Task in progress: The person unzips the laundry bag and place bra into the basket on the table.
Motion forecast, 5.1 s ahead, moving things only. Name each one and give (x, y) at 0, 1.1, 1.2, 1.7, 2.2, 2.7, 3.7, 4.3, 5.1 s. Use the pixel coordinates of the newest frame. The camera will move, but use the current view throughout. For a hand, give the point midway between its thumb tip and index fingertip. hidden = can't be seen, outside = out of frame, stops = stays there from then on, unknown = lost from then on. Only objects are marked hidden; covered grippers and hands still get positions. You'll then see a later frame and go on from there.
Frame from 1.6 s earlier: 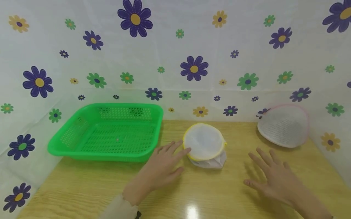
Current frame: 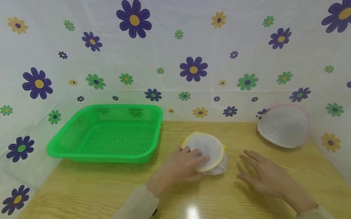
white mesh laundry bag with yellow rim: (205, 153) (206, 163) stops
right hand: (229, 161) (209, 147) (208, 147) (209, 147) (211, 149) (212, 150) (215, 152) (216, 152) (217, 154)

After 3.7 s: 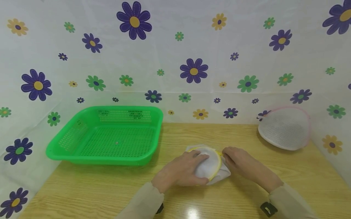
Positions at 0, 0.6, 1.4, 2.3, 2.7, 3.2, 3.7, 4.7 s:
right hand: (215, 154) (217, 155) (218, 156) (219, 155) (219, 156) (220, 157) (220, 157) (221, 161)

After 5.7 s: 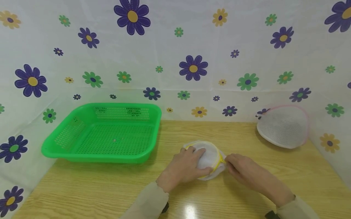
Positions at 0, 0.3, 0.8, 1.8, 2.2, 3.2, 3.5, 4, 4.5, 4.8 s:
left hand: (201, 155) (201, 156) (197, 163) (195, 158) (196, 158) stops

